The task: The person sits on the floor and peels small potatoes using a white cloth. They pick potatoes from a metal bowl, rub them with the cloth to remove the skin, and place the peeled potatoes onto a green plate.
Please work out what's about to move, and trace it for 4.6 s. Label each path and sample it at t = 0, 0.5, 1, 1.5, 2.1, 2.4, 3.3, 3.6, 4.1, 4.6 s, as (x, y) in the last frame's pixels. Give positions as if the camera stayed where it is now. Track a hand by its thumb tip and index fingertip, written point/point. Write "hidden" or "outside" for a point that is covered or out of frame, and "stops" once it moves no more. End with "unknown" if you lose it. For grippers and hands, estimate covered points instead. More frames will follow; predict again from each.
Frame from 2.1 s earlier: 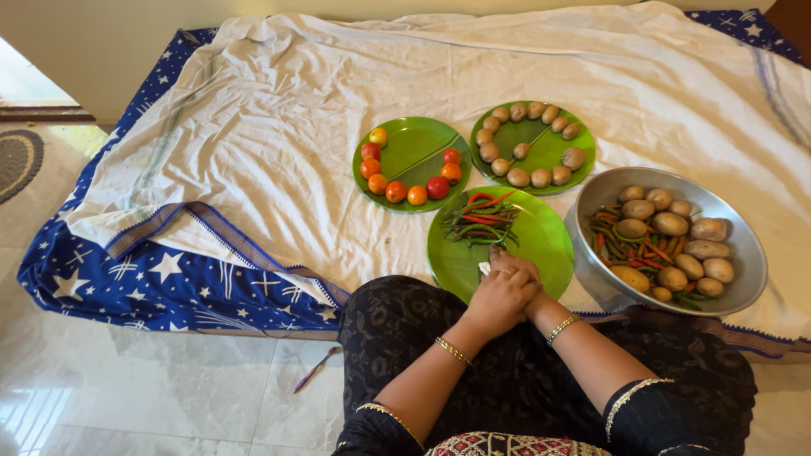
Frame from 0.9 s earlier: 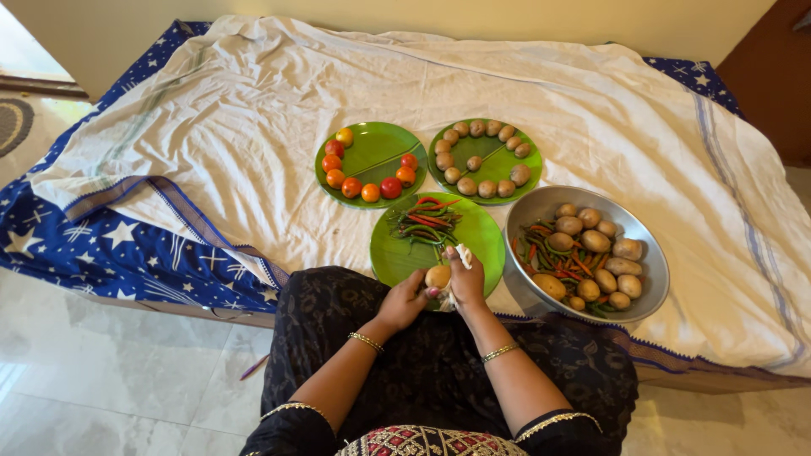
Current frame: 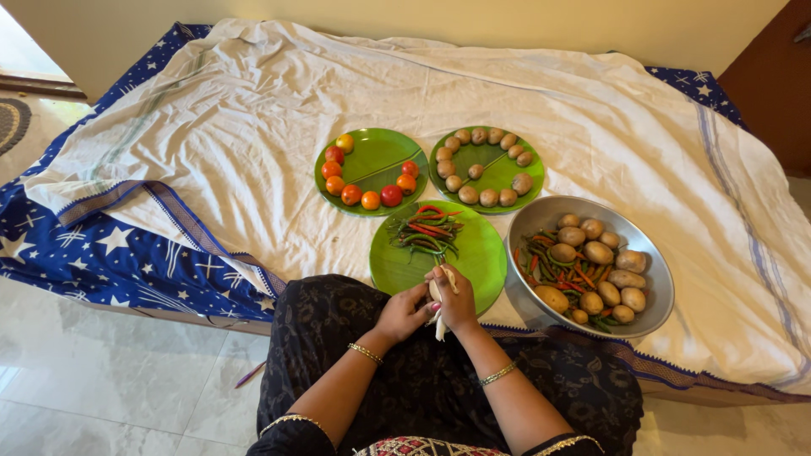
small white cloth: (444, 299) (444, 299) (446, 291) (454, 292) (454, 297) (454, 296) (443, 296) (456, 287) (446, 290) (445, 283)
left hand: (439, 305)/(427, 299) (439, 307)/(424, 306) (435, 305)/(432, 289) (426, 293)/(431, 288) (425, 285)/(431, 289) (424, 283)/(423, 277) (435, 307)/(432, 278) (431, 305)/(435, 282) (431, 293)/(423, 261) (441, 309)/(430, 299)
right hand: (437, 268)/(429, 278) (439, 268)/(430, 281) (440, 263)/(442, 276) (457, 257)/(450, 269) (461, 257)/(451, 268) (461, 257)/(451, 261) (437, 268)/(437, 269) (459, 257)/(453, 266) (447, 262)/(441, 265) (436, 263)/(439, 267)

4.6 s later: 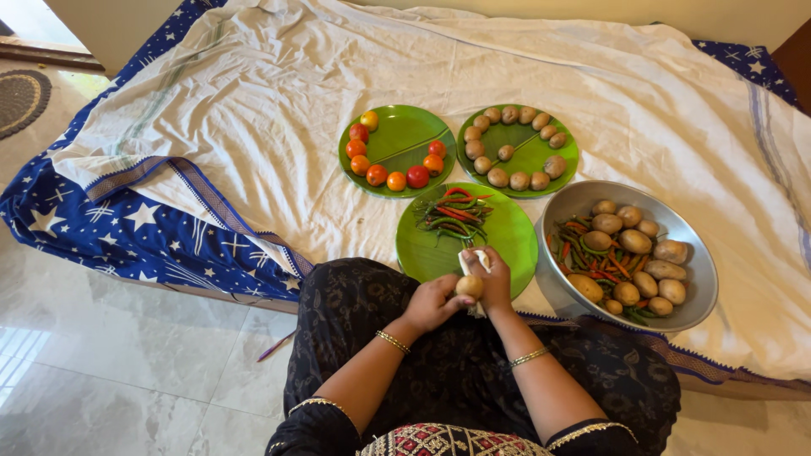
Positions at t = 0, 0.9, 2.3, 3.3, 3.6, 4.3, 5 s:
small oval potato: (469, 286) hidden (464, 274) (454, 274) (455, 274) (445, 274) (463, 293)
small white cloth: (474, 272) (473, 273) (475, 304) (466, 307) (466, 309) (464, 322) (477, 326)
left hand: (470, 299)/(458, 289) (453, 292)/(457, 259) (468, 298)/(456, 266) (444, 272)/(452, 255) (443, 271)/(456, 256) (442, 270)/(448, 262) (468, 307)/(466, 274)
right hand: (466, 251)/(467, 256) (449, 267)/(466, 254) (451, 276)/(456, 280) (439, 286)/(449, 270) (438, 285)/(446, 271) (448, 291)/(453, 289) (470, 283)/(461, 287)

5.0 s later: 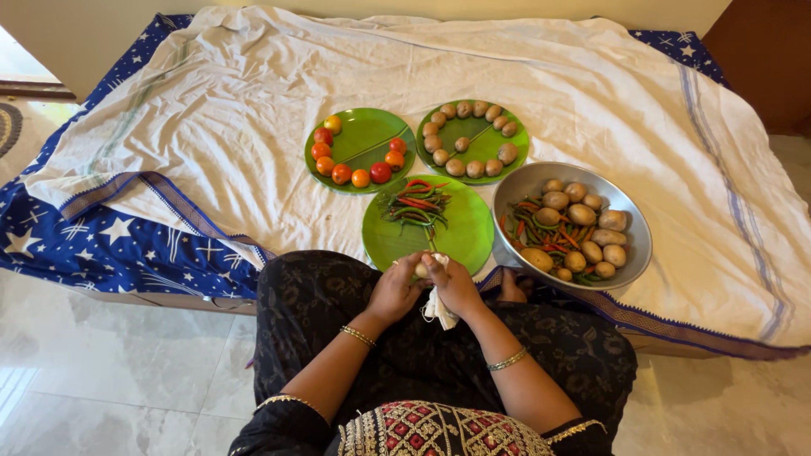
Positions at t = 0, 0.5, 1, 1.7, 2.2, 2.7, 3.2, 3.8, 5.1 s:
small oval potato: (423, 269) (423, 273) (428, 281) (435, 259) (441, 242) (448, 251) (441, 258) (433, 263) (459, 176)
small white cloth: (438, 299) (443, 293) (444, 292) (437, 305) (458, 266) (459, 279) (455, 279) (445, 268) (573, 253)
left hand: (429, 281)/(424, 251) (436, 285)/(425, 258) (434, 299)/(425, 250) (436, 304)/(426, 277) (454, 256)/(441, 226) (433, 250)/(447, 240) (429, 248)/(446, 245) (428, 254)/(436, 238) (465, 189)/(450, 173)
right hand: (428, 258)/(423, 265) (431, 254)/(439, 266) (431, 257)/(432, 267) (425, 273)/(420, 273) (455, 231)/(447, 240) (440, 261)/(438, 246) (440, 256)/(438, 267) (421, 268)/(428, 245) (606, 205)/(590, 227)

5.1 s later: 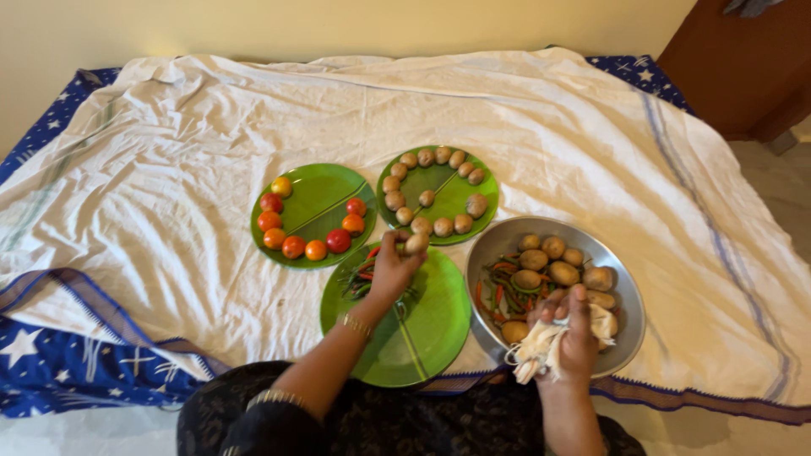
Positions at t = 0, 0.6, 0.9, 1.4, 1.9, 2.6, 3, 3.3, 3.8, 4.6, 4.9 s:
small oval potato: (416, 243) (447, 202) (455, 193) (465, 187) (475, 181) stops
small white cloth: (547, 346) (529, 328) (529, 329) (524, 325) (520, 329) (514, 315) (513, 315) (513, 314) (522, 320) (410, 384) (409, 381)
large yellowish potato: (516, 332) hidden hidden hidden hidden hidden hidden hidden hidden (392, 354) (387, 352)
tiny round potato: (427, 198) (427, 198) (427, 198) (427, 198) (442, 202) (465, 210) (458, 205) stops
left hand: (425, 254)/(408, 235) (456, 209)/(442, 195) (460, 202)/(452, 188) (494, 200)/(494, 182) (439, 200)/(436, 190) (470, 209)/(465, 207) (458, 225)/(457, 209) (380, 335)/(384, 321) (326, 367)/(332, 353) (388, 389)/(367, 343) (385, 380)/(370, 337)
right hand: (580, 289)/(564, 312) (547, 284)/(535, 305) (542, 283)/(530, 305) (533, 283)/(525, 303) (529, 285)/(522, 302) (498, 286)/(508, 297) (510, 310)/(514, 303) (517, 312)/(515, 309) (509, 332)/(525, 317) (407, 348)/(392, 333) (401, 343)/(390, 330)

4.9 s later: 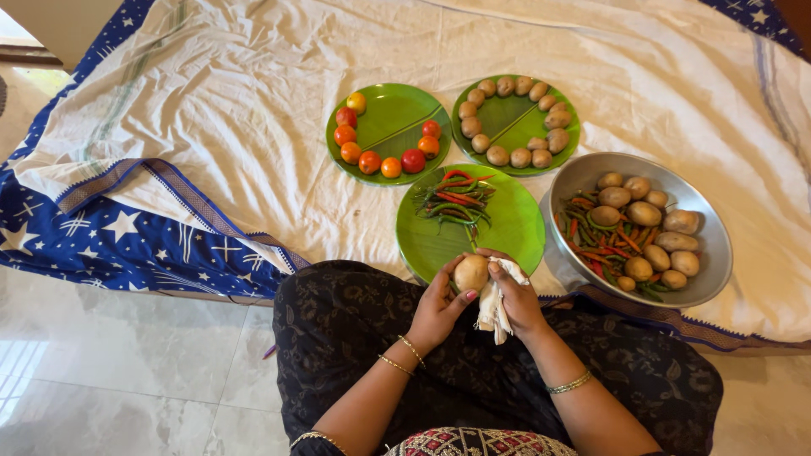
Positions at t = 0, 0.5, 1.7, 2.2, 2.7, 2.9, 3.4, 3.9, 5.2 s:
small white cloth: (498, 298) (492, 296) (495, 297) (501, 294) (489, 312) (488, 316) (497, 307) (497, 308) (485, 317)
large yellowish potato: (471, 272) (480, 284) (470, 296) (480, 292) (475, 292) (474, 290) (482, 296) (474, 299) (468, 296)
left hand: (477, 294)/(461, 256) (473, 315)/(471, 270) (447, 285)/(467, 287) (470, 308)/(472, 289) (462, 299)/(463, 281) (462, 297)/(459, 281) (478, 315)/(474, 282) (456, 295)/(468, 309) (458, 301)/(468, 314)
right hand: (496, 262)/(479, 251) (459, 290)/(476, 263) (479, 283)/(481, 269) (482, 277)/(489, 274) (491, 285)/(474, 272) (473, 292)/(464, 274) (491, 277)/(485, 279) (482, 287)/(482, 279) (481, 289)/(461, 281)

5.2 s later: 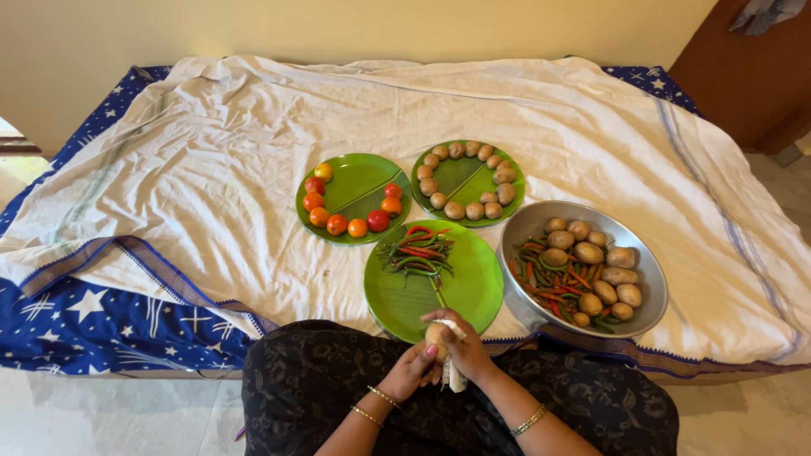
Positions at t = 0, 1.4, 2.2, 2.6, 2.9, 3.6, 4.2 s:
small white cloth: (454, 356) (455, 350) (467, 348) (466, 347) (467, 348) (477, 341) (468, 348)
large yellowish potato: (438, 338) (444, 325) (452, 315) (454, 316) (450, 318) (475, 303) (462, 318)
left hand: (430, 345)/(442, 358) (447, 355)/(438, 323) (283, 276)/(291, 262) (187, 326)/(188, 325) (197, 358)/(209, 356) (210, 354)/(201, 364) (432, 331)/(423, 296)
right hand: (446, 328)/(430, 324) (456, 328)/(439, 308) (449, 321)/(448, 301) (452, 322)/(451, 303) (447, 324)/(449, 306) (472, 307)/(477, 285) (461, 315)/(463, 302)

